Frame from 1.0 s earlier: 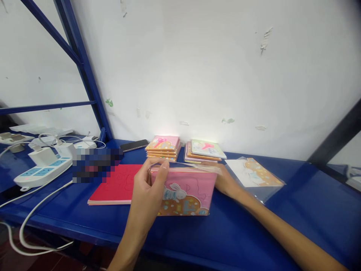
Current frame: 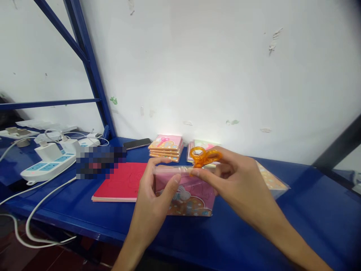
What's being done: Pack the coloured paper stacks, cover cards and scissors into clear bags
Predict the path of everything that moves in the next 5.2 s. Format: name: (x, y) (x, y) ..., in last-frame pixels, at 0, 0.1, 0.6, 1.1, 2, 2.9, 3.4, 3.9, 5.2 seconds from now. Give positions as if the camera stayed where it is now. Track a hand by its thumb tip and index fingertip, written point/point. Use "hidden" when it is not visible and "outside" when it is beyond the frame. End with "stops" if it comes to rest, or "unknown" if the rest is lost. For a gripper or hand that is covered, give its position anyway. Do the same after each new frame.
clear bag of pink paper with cover card: (184, 193) (184, 193) (183, 193) (183, 194) (184, 194) (184, 194) (191, 212) (191, 228) (195, 230)
orange scissors: (200, 162) (195, 164) (186, 179) (186, 183) (187, 193) (185, 201) (186, 218) (186, 227) hidden
left hand: (180, 173)/(170, 162) (180, 173)/(170, 162) (179, 171)/(171, 162) (175, 169)/(169, 164) (176, 196)/(172, 183) (177, 195)/(170, 177) (181, 195)/(179, 187) (173, 192)/(178, 187) (190, 202)/(197, 205)
right hand: (192, 170)/(195, 165) (190, 172)/(193, 167) (186, 177)/(188, 187) (196, 171)/(195, 182) (196, 185)/(192, 193) (200, 180)/(198, 182) (199, 178)/(195, 179) (201, 192)/(195, 191) (204, 190)/(201, 198)

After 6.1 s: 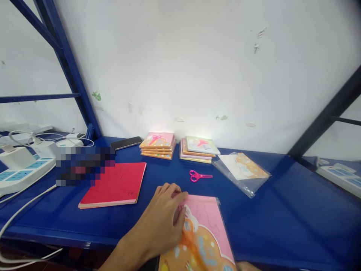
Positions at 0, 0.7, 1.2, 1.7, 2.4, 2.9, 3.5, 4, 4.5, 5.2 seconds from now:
clear bag of pink paper with cover card: (197, 235) (197, 145) stops
orange scissors: (191, 242) (195, 146) stops
red paper stack: (115, 184) (115, 184) (127, 182) (165, 183) (167, 181) (168, 181) (167, 172) (171, 178) (169, 177) (169, 180)
left hand: (183, 207)/(191, 202) (141, 171)/(145, 170) (121, 172)/(114, 171) (149, 179)/(147, 165) (142, 170)/(146, 158) (150, 171)/(154, 168) (159, 174)/(152, 158) (167, 176)/(161, 166) (171, 178)/(165, 171) (171, 178)/(165, 172)

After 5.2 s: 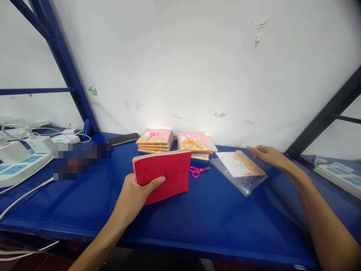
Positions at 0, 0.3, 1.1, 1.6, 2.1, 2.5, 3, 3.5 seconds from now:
red paper stack: (164, 177) (160, 174) (150, 169) (140, 163) (144, 167) (143, 168) (146, 172) (146, 173)
clear plastic bag: (239, 171) (240, 173) (193, 153) (193, 159) (191, 160) (188, 161) (188, 164) (193, 167)
left hand: (165, 175)/(160, 169) (161, 172)/(157, 163) (147, 166)/(142, 150) (138, 159)/(136, 150) (140, 162)/(144, 154) (138, 163)/(143, 156) (142, 167)/(147, 160) (145, 168)/(149, 161)
right hand: (245, 148)/(252, 157) (241, 160)/(251, 165) (212, 134)/(221, 142) (220, 133)/(226, 143) (217, 136)/(221, 145) (217, 137)/(221, 145) (218, 138)/(220, 142) (208, 139)/(195, 138)

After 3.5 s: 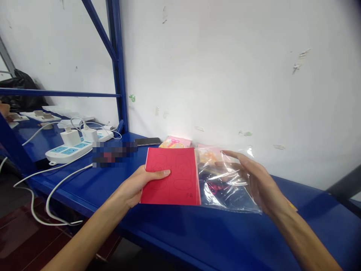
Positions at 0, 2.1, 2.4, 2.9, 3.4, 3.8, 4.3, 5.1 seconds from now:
red paper stack: (171, 176) (169, 172) (170, 174) (170, 176) (172, 178) (188, 189) (203, 165) (179, 187)
clear plastic bag: (228, 179) hidden (226, 180) (228, 180) (222, 180) (218, 177) (191, 194) (177, 189)
left hand: (172, 170)/(173, 165) (171, 168)/(170, 160) (171, 169)/(172, 162) (172, 171)/(173, 165) (174, 172)/(175, 166) (171, 181)/(181, 176) unknown

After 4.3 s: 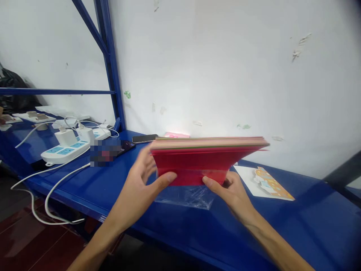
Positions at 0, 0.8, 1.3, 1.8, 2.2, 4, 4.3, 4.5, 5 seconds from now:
red paper stack: (200, 160) (176, 182) (175, 182) (171, 182) (172, 182) (197, 180) (229, 178) (236, 169) (203, 187)
clear plastic bag: (189, 188) (182, 184) (178, 183) (169, 183) (167, 183) (175, 178) (159, 172) stops
pink scissors: (214, 182) (214, 182) (218, 170) (187, 155) (178, 184) (191, 181) (205, 175) (197, 175) (197, 175)
right hand: (202, 176)/(195, 172) (214, 175)/(214, 173) (212, 172)/(216, 176) (182, 156)/(184, 152) (189, 159)/(188, 156) unknown

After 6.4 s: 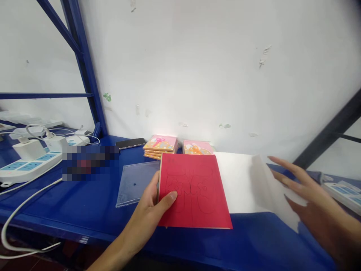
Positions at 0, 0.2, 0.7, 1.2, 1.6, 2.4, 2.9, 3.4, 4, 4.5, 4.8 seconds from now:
red paper stack: (193, 190) (186, 183) (194, 192) (210, 199) (212, 201) (124, 147) (138, 154) (149, 162) (156, 168) (152, 160) (151, 160)
clear plastic bag: (137, 183) (137, 183) (137, 183) (137, 183) (137, 183) (145, 188) (165, 190) (176, 220) (179, 219) (178, 225) (182, 232)
white and orange rabbit cover card: (241, 182) (240, 185) (210, 196) (219, 205) (219, 207) (145, 145) (156, 155) (161, 168) (165, 179) (165, 168) (163, 168)
left hand: (180, 189)/(176, 166) (177, 185)/(172, 165) (184, 197)/(183, 181) (184, 202)/(177, 176) (198, 215)/(191, 188) (128, 154)/(111, 135) (138, 160)/(126, 144) (147, 164)/(137, 148) (149, 169)/(145, 151) (148, 164)/(138, 147) (147, 166)/(140, 148)

